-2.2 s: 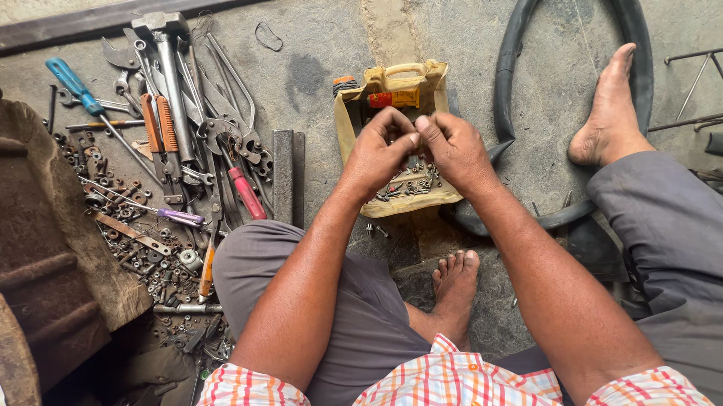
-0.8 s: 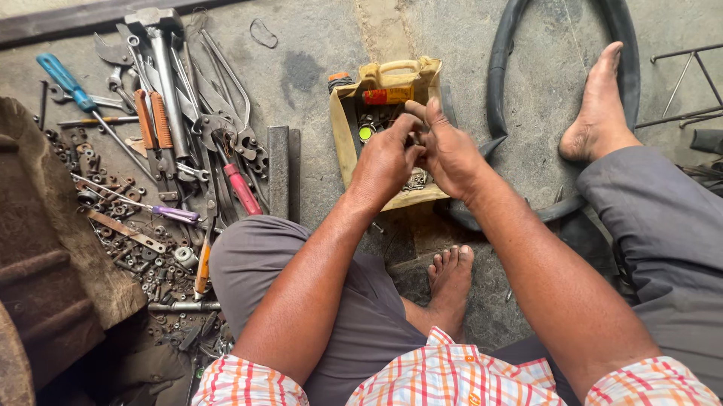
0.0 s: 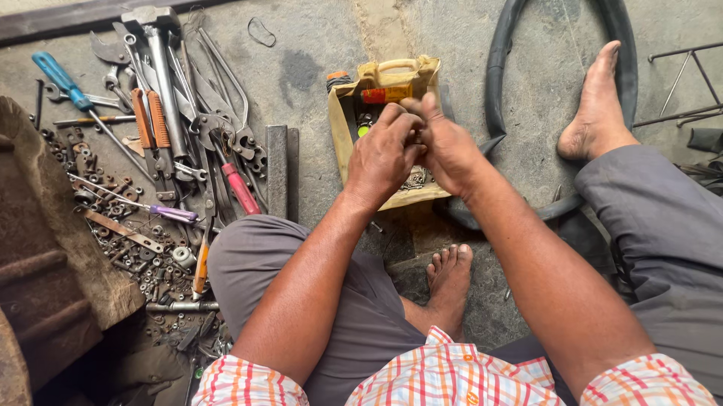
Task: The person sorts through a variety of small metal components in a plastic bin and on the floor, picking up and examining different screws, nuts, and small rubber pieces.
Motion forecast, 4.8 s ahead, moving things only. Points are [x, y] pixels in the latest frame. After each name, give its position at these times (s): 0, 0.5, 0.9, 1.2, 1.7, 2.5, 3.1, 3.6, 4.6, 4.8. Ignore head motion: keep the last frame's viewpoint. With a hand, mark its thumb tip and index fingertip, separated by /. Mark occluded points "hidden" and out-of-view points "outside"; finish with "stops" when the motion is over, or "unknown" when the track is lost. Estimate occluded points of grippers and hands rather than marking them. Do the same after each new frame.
left hand: [421, 144]/[416, 127] [414, 144]/[405, 125] [418, 148]/[409, 128] [404, 138]/[395, 119] [398, 124]/[397, 115] [404, 120]/[405, 140] [365, 110]/[356, 125] [365, 108]/[359, 118] [370, 113]/[365, 120] [371, 113]/[367, 120]
right hand: [440, 93]/[413, 99] [437, 91]/[402, 104] [429, 98]/[404, 107] [406, 127]/[405, 118] [407, 139]/[409, 127] [408, 134]/[412, 125] [406, 168]/[388, 146] [409, 165]/[408, 151] [421, 166]/[410, 137] [419, 164]/[417, 143]

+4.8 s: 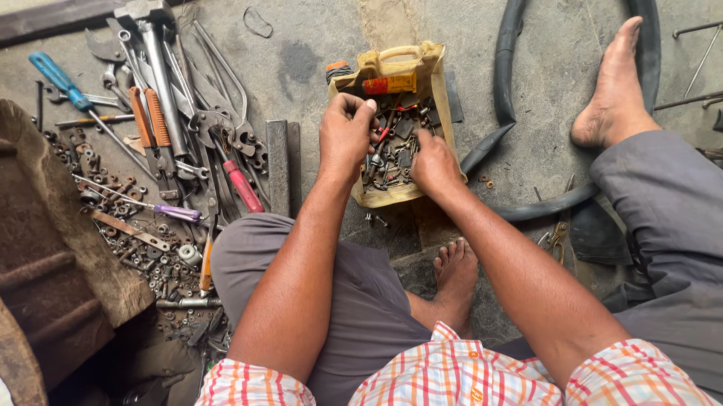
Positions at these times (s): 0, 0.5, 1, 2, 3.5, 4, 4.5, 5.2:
small brass valve stem: hidden hidden hidden [391, 126] hidden hidden [397, 107] [403, 116]
left hand: [371, 103]/[368, 111] [372, 115]/[375, 109] [375, 128]/[394, 116] [389, 129]/[398, 105] [404, 122]/[402, 120] [404, 126]/[405, 123] [394, 115]/[393, 109] [396, 123]/[393, 120]
right hand: [424, 154]/[422, 132] [407, 142]/[405, 142] [415, 125]/[411, 110] [416, 118]/[420, 112] [412, 116]/[418, 114] [403, 120]/[417, 128] [401, 166]/[394, 160] [403, 162]/[392, 151]

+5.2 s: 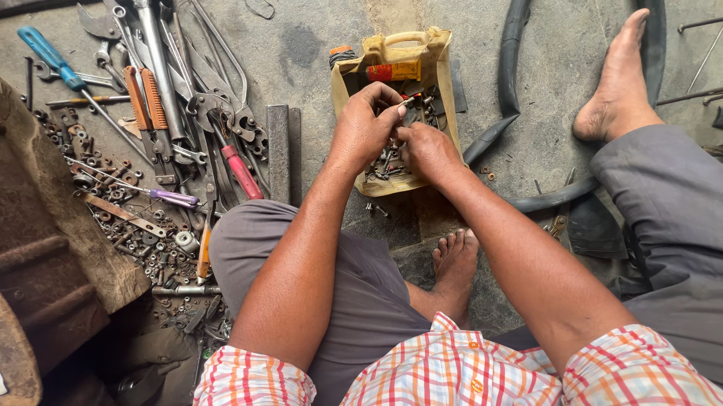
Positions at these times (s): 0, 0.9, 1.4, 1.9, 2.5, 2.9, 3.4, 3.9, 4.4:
yellow plastic parts bin: [395, 114] [395, 114] [395, 114] [395, 114] [395, 114] [395, 114] [395, 114] [394, 119] [401, 128]
left hand: [400, 109]/[397, 105] [401, 111]/[397, 110] [402, 112]/[396, 110] [401, 115]/[396, 113] [414, 115]/[406, 115] [414, 115]/[407, 115] [407, 109]/[399, 107] [364, 101]/[369, 83] [364, 97]/[369, 77]
right hand: [405, 150]/[394, 138] [397, 152]/[398, 150] [423, 98]/[419, 93] [414, 109]/[411, 101] [418, 103]/[420, 91] [417, 97]/[414, 89] [419, 99]/[416, 89] [466, 117]/[453, 90] [431, 135]/[430, 120]

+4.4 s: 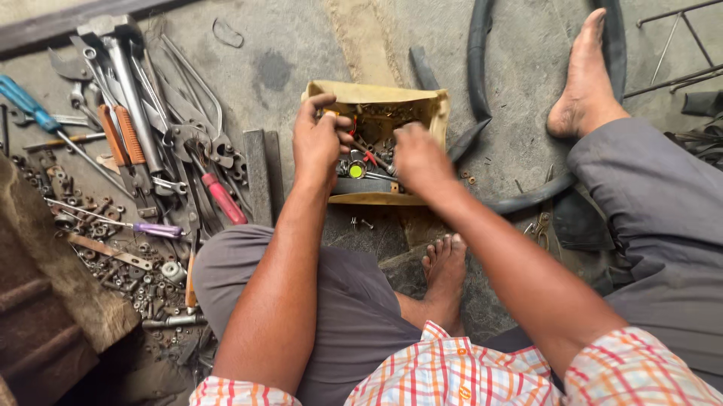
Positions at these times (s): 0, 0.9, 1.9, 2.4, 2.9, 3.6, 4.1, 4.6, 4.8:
small brass valve stem: hidden hidden hidden [336, 133] [353, 126] [355, 124] [344, 131] stops
small dark metal valve stem: hidden hidden hidden [333, 118] [352, 111] [355, 110] hidden hidden hidden
left hand: [330, 118]/[333, 98] [332, 112]/[337, 101] [332, 116]/[339, 107] [304, 94]/[337, 97] [291, 85]/[364, 92] [287, 86]/[365, 90] [339, 99]/[361, 102] [341, 110]/[354, 98] [336, 113]/[346, 95]
right hand: [401, 146]/[399, 133] [408, 130]/[404, 126] [395, 121]/[399, 119] [393, 128]/[400, 121] [370, 114]/[360, 111] [361, 141]/[368, 122] [386, 112]/[377, 117] [388, 109]/[381, 112] [364, 129]/[366, 123]

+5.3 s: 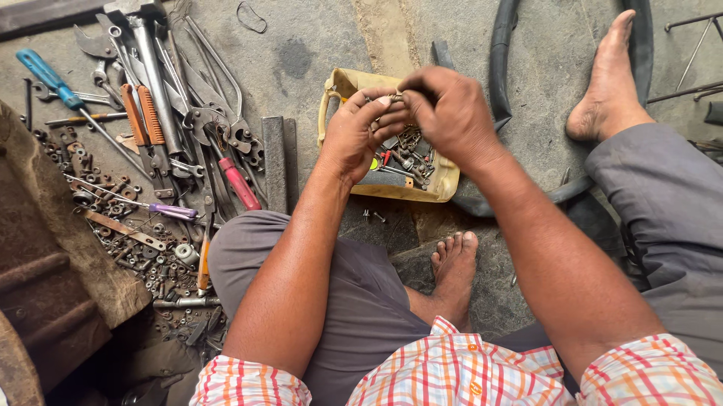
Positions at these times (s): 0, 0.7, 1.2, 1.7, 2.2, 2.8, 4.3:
left hand: [381, 101]/[389, 94] [378, 85]/[380, 90] [381, 85]/[382, 97] [383, 86]/[383, 99] [386, 89]/[382, 94] [375, 85]/[375, 90] [410, 105]/[412, 102]
right hand: [406, 92]/[405, 89] [420, 158]/[430, 135] [417, 131]/[435, 109] [420, 130]/[444, 107] [427, 146]/[426, 143] [430, 116]/[435, 111] [420, 100]/[422, 97]

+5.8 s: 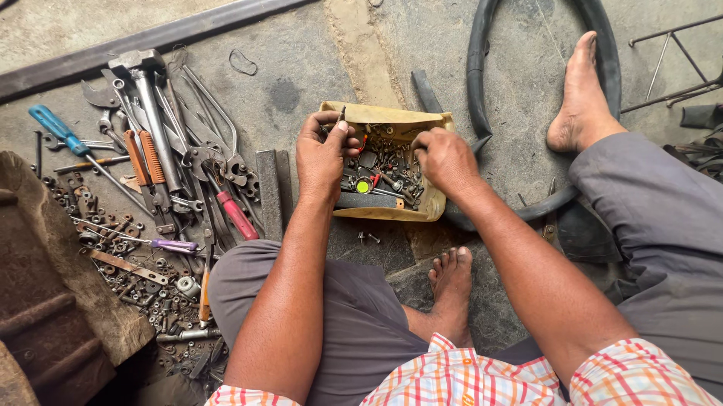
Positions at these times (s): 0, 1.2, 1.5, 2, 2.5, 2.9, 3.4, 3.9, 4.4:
small brass valve stem: [342, 115] [373, 140] [357, 133] [373, 126] [388, 138] [386, 144] [387, 148] [384, 149] hidden
left hand: [343, 123]/[341, 118] [375, 148]/[369, 146] [364, 138]/[356, 137] [373, 134]/[367, 134] [382, 144]/[382, 141] [381, 147]/[379, 145] [385, 152]/[379, 143] [383, 153]/[376, 146] [390, 161]/[384, 155]
right hand: [415, 155]/[418, 152] [381, 156]/[385, 149] [401, 140]/[406, 135] [386, 143]/[384, 135] [404, 133]/[395, 122] [392, 147]/[385, 133] [391, 138]/[397, 154] [390, 150]/[395, 148] [391, 143]/[402, 152]

